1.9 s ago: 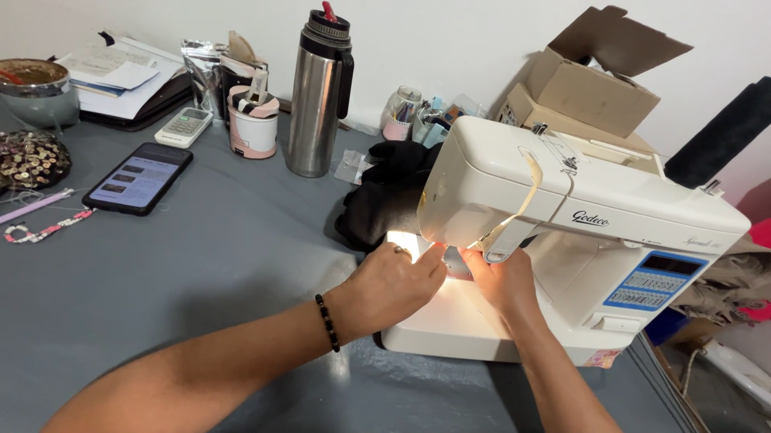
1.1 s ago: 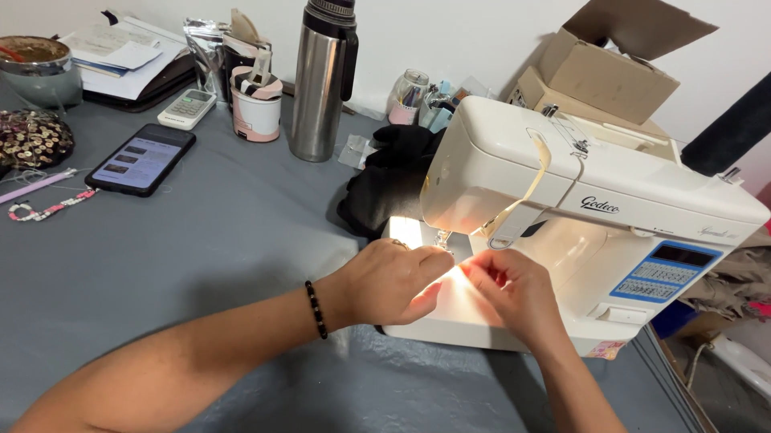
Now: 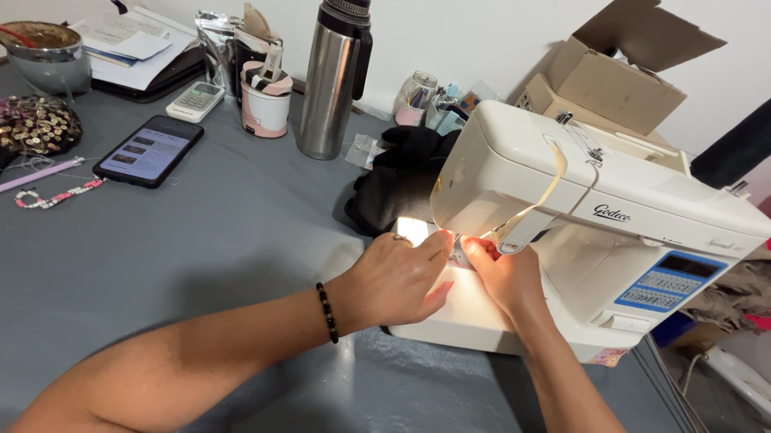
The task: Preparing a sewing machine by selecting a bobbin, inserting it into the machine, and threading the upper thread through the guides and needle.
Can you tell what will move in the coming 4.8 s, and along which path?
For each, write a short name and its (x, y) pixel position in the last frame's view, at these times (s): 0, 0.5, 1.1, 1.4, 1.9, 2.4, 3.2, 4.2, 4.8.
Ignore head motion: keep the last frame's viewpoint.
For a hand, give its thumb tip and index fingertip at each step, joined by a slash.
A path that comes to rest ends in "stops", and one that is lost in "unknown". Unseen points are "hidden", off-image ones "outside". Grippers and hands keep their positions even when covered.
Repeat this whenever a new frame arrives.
white sewing machine extension table: (460, 315) (460, 315) (460, 315) (460, 315) (460, 315) (460, 315) (431, 301) (133, 391) (302, 218)
left hand: (447, 285)/(436, 258) (441, 291)/(474, 259) (439, 262)/(423, 269) (438, 258)/(423, 267) (440, 260)/(426, 270) (436, 255)/(422, 262) (423, 266)/(380, 298) (116, 303)/(176, 298) (258, 182)/(253, 198)
right hand: (467, 249)/(475, 262) (462, 287)/(467, 293) (501, 251)/(501, 260) (512, 238)/(497, 254) (511, 237)/(496, 249) (502, 243)/(487, 247) (469, 353)/(475, 297) (464, 311)/(453, 293) (403, 302)/(396, 287)

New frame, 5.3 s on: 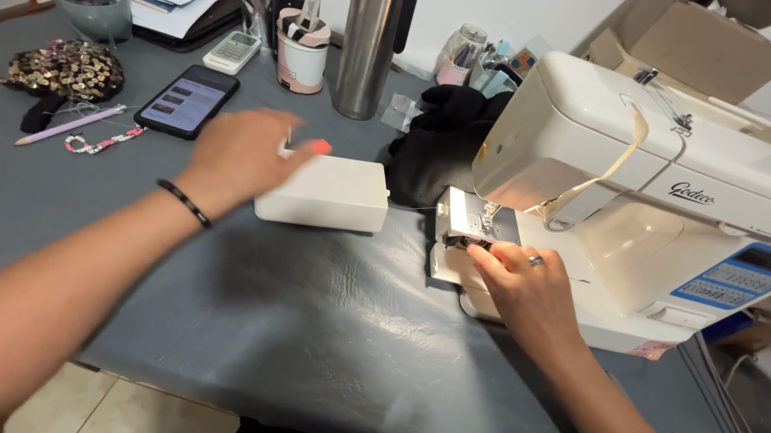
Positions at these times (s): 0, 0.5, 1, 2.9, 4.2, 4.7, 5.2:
left hand: (320, 151)/(297, 135) (441, 266)/(444, 256) (434, 274)/(427, 265) (413, 275)/(433, 263) unknown
right hand: (484, 263)/(475, 252) (482, 253)/(471, 249) (492, 253)/(478, 257) (509, 366)/(536, 278) unknown

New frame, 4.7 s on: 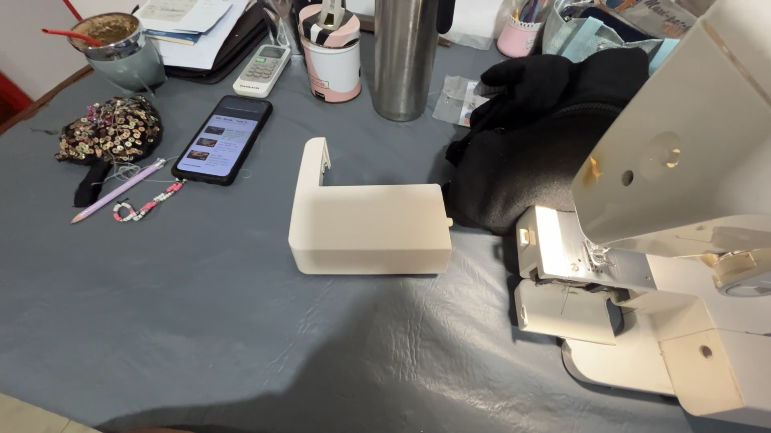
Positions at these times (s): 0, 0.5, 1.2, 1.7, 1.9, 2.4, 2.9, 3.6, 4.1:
metal bobbin case: hidden hidden (467, 363) (527, 387) (554, 397) (521, 376) (504, 297) (470, 322) hidden
metal bobbin with white thread: hidden hidden (473, 362) (502, 370) (512, 373) (537, 380) (554, 376) (528, 390) (526, 369)
left hand: outside outside (473, 386)/(488, 336) (533, 386)/(570, 410) (495, 354)/(549, 391) (510, 386)/(521, 372) (499, 315)/(507, 284) (527, 422)/(548, 384) (515, 371)/(527, 370)
right hand: (530, 389)/(527, 392) outside (533, 415)/(525, 394) (516, 393)/(521, 399) (520, 392)/(502, 367) (515, 401)/(515, 380) (540, 393)/(526, 350) (529, 399)/(549, 389) (545, 384)/(537, 369)

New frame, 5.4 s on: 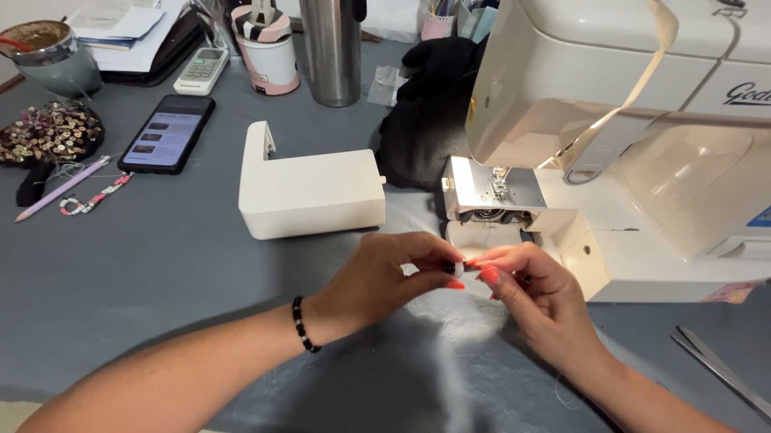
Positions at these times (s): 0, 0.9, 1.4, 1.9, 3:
metal bobbin case: hidden hidden hidden (407, 250) (442, 283)
metal bobbin with white thread: (457, 268) (457, 284) (437, 282) (489, 273) hidden
left hand: (460, 285)/(462, 265) (463, 310)/(470, 277) (442, 303)/(449, 246) (419, 259)/(423, 223) (454, 284)/(474, 249)
right hand: (491, 274)/(487, 280) (455, 319)/(449, 295) (468, 315)/(476, 291) (494, 282)/(486, 263) (501, 286)/(489, 258)

